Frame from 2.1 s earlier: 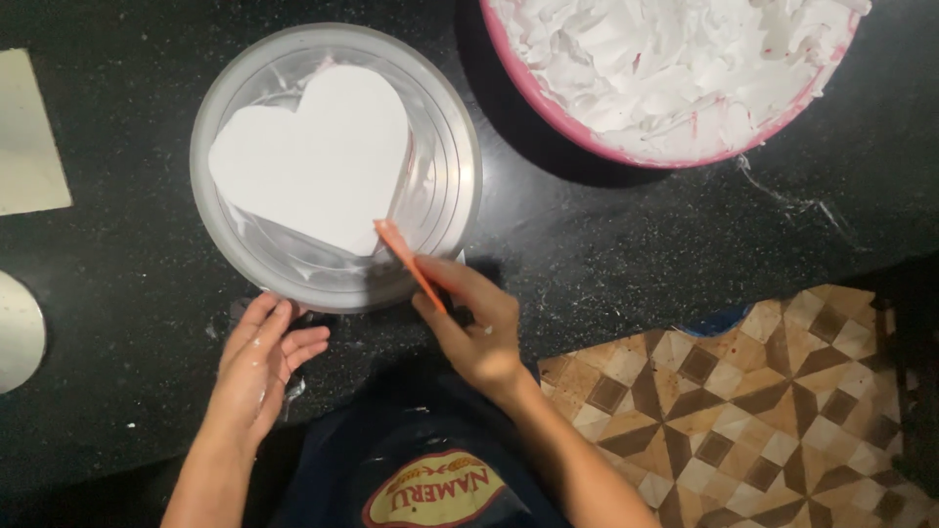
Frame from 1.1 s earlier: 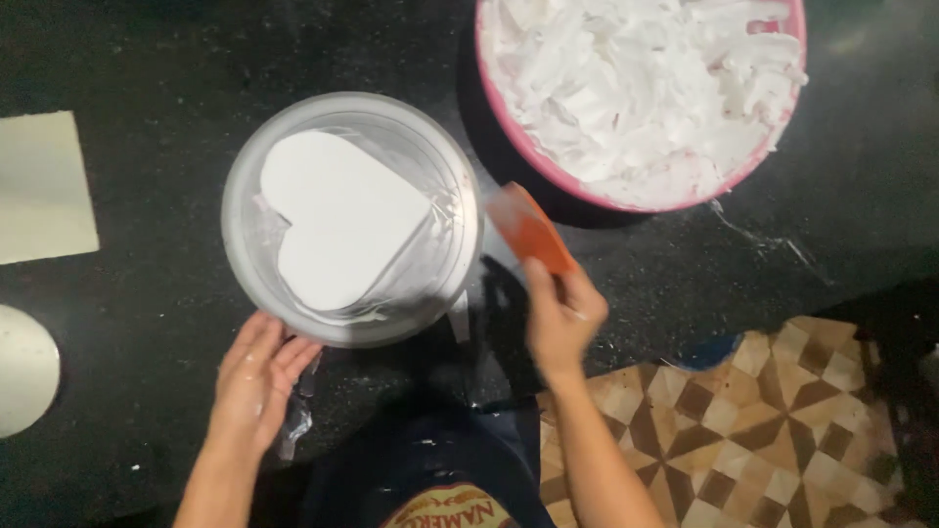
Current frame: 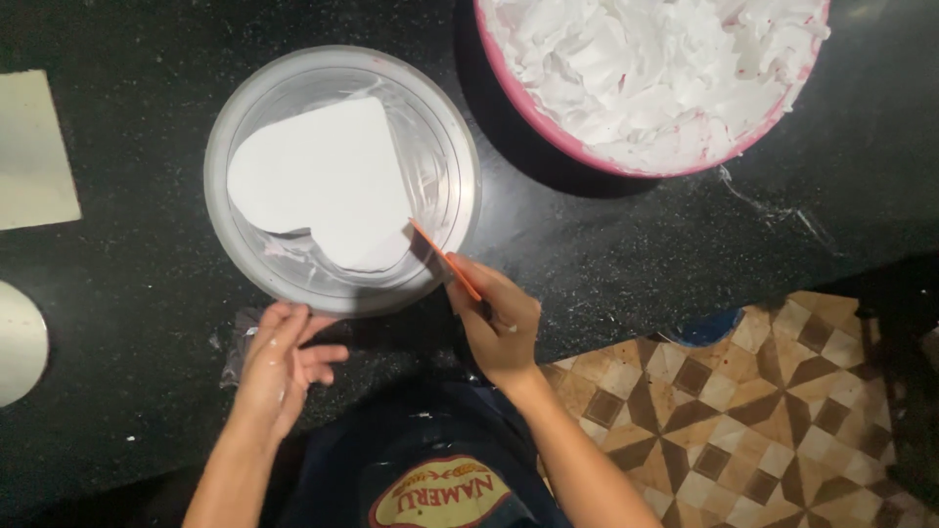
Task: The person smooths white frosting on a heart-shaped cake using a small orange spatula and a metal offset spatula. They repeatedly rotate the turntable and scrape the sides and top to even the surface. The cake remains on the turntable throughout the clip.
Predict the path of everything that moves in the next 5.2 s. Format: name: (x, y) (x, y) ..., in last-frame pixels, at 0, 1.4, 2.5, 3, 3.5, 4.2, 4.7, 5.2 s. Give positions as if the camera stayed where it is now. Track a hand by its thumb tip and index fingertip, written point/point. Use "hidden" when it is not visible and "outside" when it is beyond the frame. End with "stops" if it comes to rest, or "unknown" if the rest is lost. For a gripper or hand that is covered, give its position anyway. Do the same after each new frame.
round grey cake turntable: (342, 182) (347, 192) (356, 202) (318, 159) (325, 162) (346, 195) (348, 207) (357, 204)
white heart-shaped cake: (329, 179) (346, 192) (356, 203) (323, 145) (335, 144) (361, 182) (362, 199) (370, 195)
orange plastic scraper: (445, 260) (436, 248) (434, 275) (690, 130) (566, 300) (535, 303) (523, 287) (532, 288)
left hand: (296, 306)/(305, 300) (309, 321)/(324, 317) (278, 314)/(299, 306) (237, 275)/(268, 268) (279, 296)/(307, 287) (277, 294)/(278, 273) (285, 314)/(290, 286) (290, 311)/(300, 292)
right hand: (455, 285)/(455, 257) (439, 282)/(445, 250) (452, 295)/(447, 271) (675, 180)/(699, 150) (565, 323)/(579, 308) (537, 323)/(557, 306) (528, 310)/(539, 295) (537, 311)/(547, 298)

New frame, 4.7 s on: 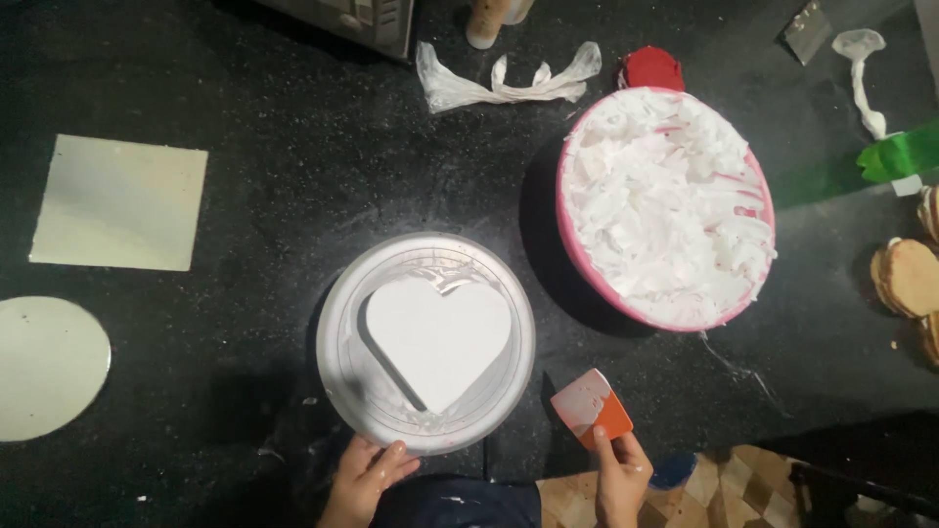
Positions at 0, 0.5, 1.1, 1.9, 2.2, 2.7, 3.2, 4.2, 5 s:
round grey cake turntable: (425, 343) (435, 341) (428, 335) (411, 348) (388, 353) (365, 350) (385, 355) stops
white heart-shaped cake: (437, 336) (445, 334) (437, 325) (416, 339) (387, 348) (364, 336) (393, 345) stops
orange plastic scraper: (591, 409) (599, 412) (601, 413) (601, 403) (561, 387) (532, 423) (562, 428) stops
black-handled metal spatula: (486, 459) (486, 459) (486, 459) (486, 459) (486, 459) (486, 459) (486, 459) hidden outside
crumpled clear plastic sheet: (296, 458) (296, 458) (296, 458) (296, 458) (296, 458) (296, 458) (296, 458) (184, 491) (169, 467)
left hand: (399, 443)/(393, 417) (407, 441)/(405, 423) (405, 441)/(412, 434) (371, 441)/(374, 431) (333, 460)/(331, 444) (291, 441)/(295, 435) (249, 432)/(265, 418) (129, 505)/(184, 470) (181, 456)/(193, 426)
right hand: (600, 430)/(604, 416) (608, 430)/(612, 419) (607, 426)/(610, 414) (599, 396)/(603, 376) (562, 376)/(565, 362) (538, 412)/(546, 401) (537, 426)/(571, 416) unknown

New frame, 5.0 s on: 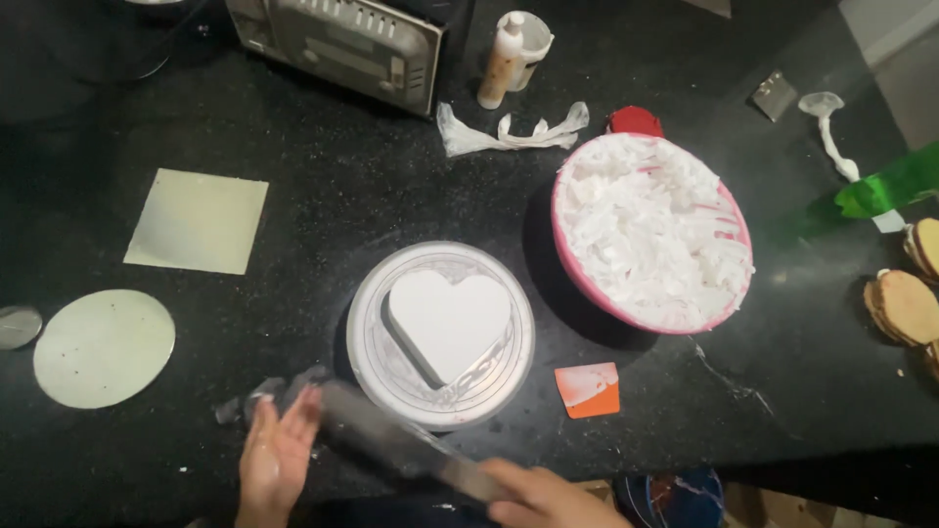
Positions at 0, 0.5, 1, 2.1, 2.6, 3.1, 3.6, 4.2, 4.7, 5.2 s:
round grey cake turntable: (440, 336) (439, 335) (432, 342) (435, 356) (432, 364) (434, 351) (433, 349) (442, 348) stops
white heart-shaped cake: (449, 321) (448, 321) (440, 325) (441, 343) (439, 347) (442, 338) stops
black-handled metal spatula: (440, 462) (642, 419) (621, 417) (610, 415) (599, 415) (599, 413) (570, 399) (471, 417) stops
left hand: (276, 405)/(282, 389) (397, 414)/(407, 405) (386, 417)/(395, 408) (377, 429)/(383, 420) (382, 444)/(387, 442) (387, 433)/(392, 427) (389, 427)/(389, 418) (368, 377)/(352, 354) stops
right hand: (494, 516)/(478, 482) (637, 466)/(632, 442) (616, 452)/(611, 433) (607, 450)/(601, 435) (597, 449)/(592, 436) (596, 445)/(591, 432) (586, 439)/(580, 411) (482, 449)/(474, 417) stops

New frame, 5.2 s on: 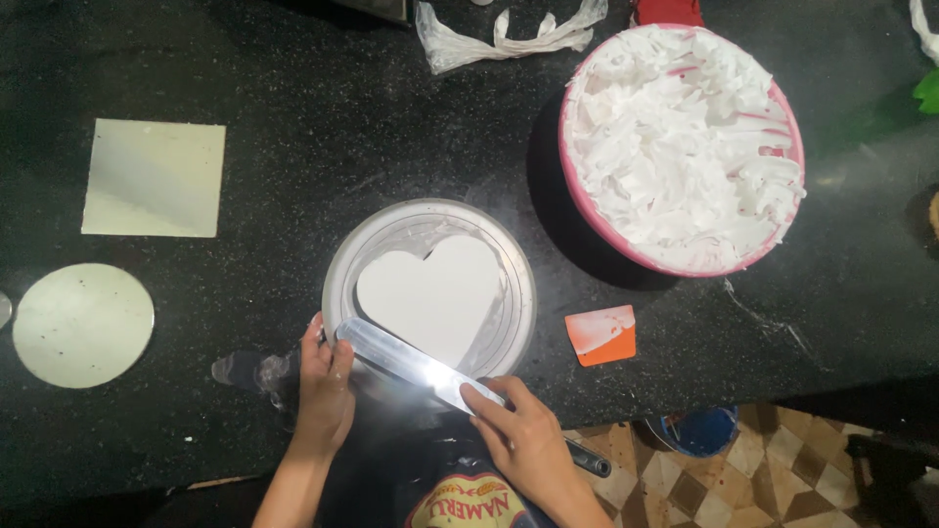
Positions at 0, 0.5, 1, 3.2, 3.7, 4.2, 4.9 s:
round grey cake turntable: (428, 304) (430, 305) (436, 306) hidden hidden (424, 288) (413, 287)
white heart-shaped cake: (431, 296) (433, 298) (441, 297) hidden hidden (433, 270) (424, 258)
black-handled metal spatula: (464, 393) (462, 396) (467, 403) (734, 308) (782, 187) (738, 233) (295, 333)
left hand: (348, 341)/(329, 311) (347, 340)/(328, 313) (276, 342)/(320, 323) unknown
right hand: (476, 421)/(464, 388) (472, 421)/(461, 390) (504, 434)/(494, 400) (767, 360)/(752, 322) (766, 185)/(729, 169) (736, 232)/(715, 210) (354, 356)/(280, 344)

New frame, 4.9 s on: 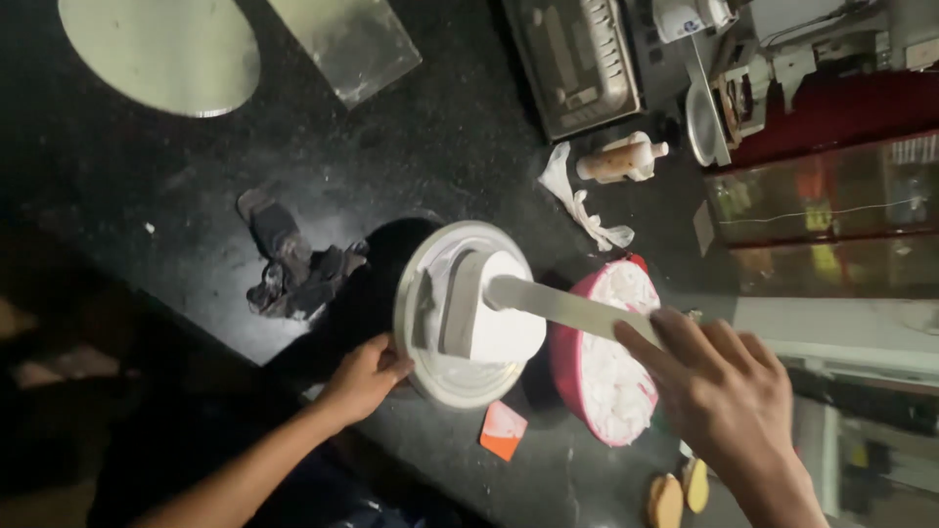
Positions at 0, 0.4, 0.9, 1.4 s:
black-handled metal spatula: (624, 326) (571, 336) (567, 341) (574, 326)
right hand: (664, 368)/(623, 326) (544, 347)/(522, 321) (534, 351)/(518, 330) (541, 331)/(527, 309)

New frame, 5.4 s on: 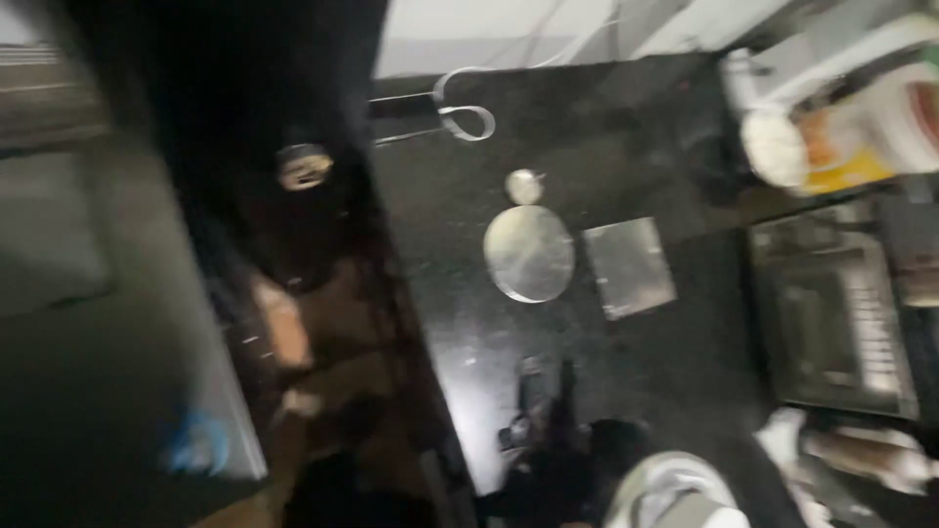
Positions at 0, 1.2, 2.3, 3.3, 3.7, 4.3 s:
round grey cake turntable: (672, 496) (619, 484) (614, 480) (616, 472) (606, 495) (552, 454)
white heart-shaped cake: (701, 513) (650, 497) (645, 493) (648, 484) (625, 503) (561, 449)
left hand: (550, 466)/(542, 457) (571, 498)/(564, 483) (565, 502)/(561, 491) (559, 513)/(555, 503) (546, 509)/(541, 491) (475, 506)/(476, 484)
right hand: (820, 526)/(818, 509) outside outside/(706, 526) outside outside outside

